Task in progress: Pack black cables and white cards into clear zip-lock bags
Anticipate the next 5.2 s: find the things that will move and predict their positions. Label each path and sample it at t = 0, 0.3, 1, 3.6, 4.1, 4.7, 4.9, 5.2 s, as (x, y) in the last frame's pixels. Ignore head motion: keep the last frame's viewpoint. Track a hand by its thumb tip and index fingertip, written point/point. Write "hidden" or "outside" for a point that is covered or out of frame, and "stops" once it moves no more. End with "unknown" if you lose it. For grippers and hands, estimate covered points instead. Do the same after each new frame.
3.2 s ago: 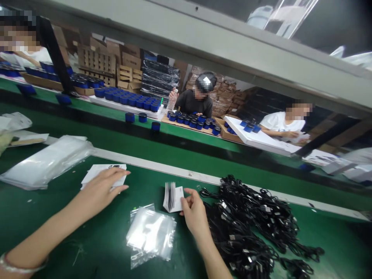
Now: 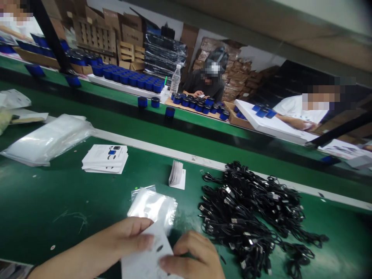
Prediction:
bunch of white instruction cards: (148, 254) (154, 247) (158, 234) (164, 233) (166, 234) (192, 192) (193, 175) (177, 175)
left hand: (154, 234)/(159, 238) (153, 217)/(157, 219) (159, 235)/(167, 228) (168, 235)/(161, 257) (157, 234)/(161, 246) (157, 227)/(146, 247) (149, 223)/(145, 235) (158, 174)/(160, 166)
right hand: (163, 270)/(158, 268) (168, 249)/(176, 246) (168, 232)/(170, 249) (170, 236)/(166, 269) (168, 236)/(161, 255) (197, 192)/(196, 200) (199, 177)/(196, 179) (184, 176)/(183, 173)

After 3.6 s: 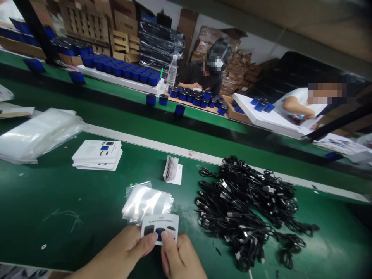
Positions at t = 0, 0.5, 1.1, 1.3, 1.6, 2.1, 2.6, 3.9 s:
bunch of white instruction cards: (159, 229) (162, 229) (188, 187) (189, 170) (173, 170) (172, 176) stops
left hand: (163, 231)/(156, 253) (152, 230)/(157, 241) (151, 224)/(141, 243) (144, 220)/(140, 232) (153, 170)/(155, 161) (155, 175)/(160, 166) (145, 225)/(155, 201) (139, 200)/(145, 193)
right hand: (165, 232)/(162, 263) (163, 232)/(157, 250) (193, 187)/(192, 195) (195, 172)/(193, 174) (180, 171)/(179, 168) (184, 189)/(184, 176) (160, 234)/(163, 212) (172, 217)/(168, 228)

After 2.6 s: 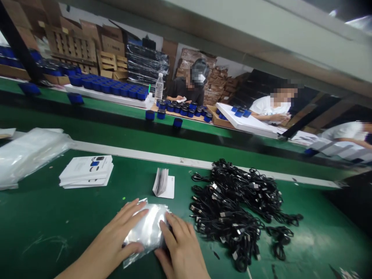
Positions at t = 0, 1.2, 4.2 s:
clear zip-lock bag: (148, 226) (145, 231) (148, 237)
left hand: (140, 241)/(150, 213) (133, 213)/(139, 206) (141, 238)/(138, 255)
right hand: (157, 248)/(158, 223) (167, 226)/(165, 239) (165, 180)/(166, 184)

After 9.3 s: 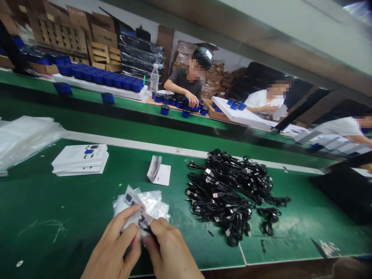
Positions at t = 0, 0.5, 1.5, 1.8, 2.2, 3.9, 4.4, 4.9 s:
clear zip-lock bag: (137, 213) (147, 210) (142, 235) (139, 238) (141, 241) hidden hidden hidden
folded white instruction card: (133, 203) (145, 199) (140, 243) (138, 247) (140, 250) hidden hidden hidden
coiled black cable: (146, 226) (152, 226) (142, 237) (140, 241) (145, 244) hidden hidden hidden
clear zip-lock bag: hidden hidden hidden hidden hidden (138, 226) (139, 222) (143, 217)
left hand: (137, 234)/(140, 233) (142, 231)/(145, 236) (147, 215)/(144, 219) (141, 212)/(141, 216) (139, 216)/(137, 226) (131, 238)/(131, 223) (137, 218)/(129, 223) (143, 225)/(146, 224)
right hand: (151, 242)/(139, 227) (157, 237)/(147, 229) (156, 224)/(160, 228) (161, 220)/(160, 233) (161, 220)/(160, 234) (149, 229)/(157, 211) (159, 225)/(158, 217) (140, 233)/(149, 241)

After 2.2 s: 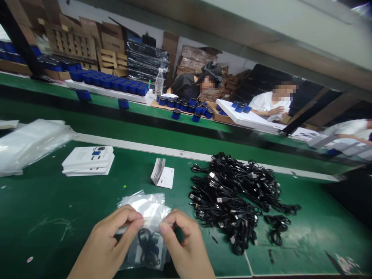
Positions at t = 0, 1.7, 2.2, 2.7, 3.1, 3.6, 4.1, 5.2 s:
clear zip-lock bag: hidden (142, 228) (142, 224) (146, 219) (148, 222) (149, 224) (148, 220) (139, 221)
left hand: (143, 218)/(140, 227) (134, 240)/(134, 224) (141, 219)/(133, 224) (147, 227)/(149, 226) (150, 233)/(153, 236) (152, 236)/(146, 254) (148, 231)/(143, 249) (130, 222)/(119, 243)
right hand: (164, 223)/(163, 237) (152, 231)/(160, 213) (162, 228)/(161, 219) (143, 235)/(152, 243) (135, 246)/(150, 248) (134, 252)/(153, 254) (150, 233)/(148, 245) (156, 215)/(158, 222)

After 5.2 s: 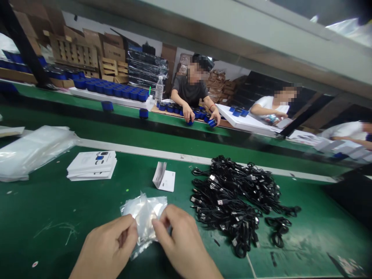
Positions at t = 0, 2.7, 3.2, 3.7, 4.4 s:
clear zip-lock bag: (142, 223) hidden hidden hidden (141, 214)
coiled black cable: hidden hidden (257, 222) (279, 226) (162, 225)
right hand: (159, 217)/(161, 224) (169, 236)/(163, 222) (255, 213)/(249, 218) (258, 221)/(258, 214) (169, 231)/(167, 224)

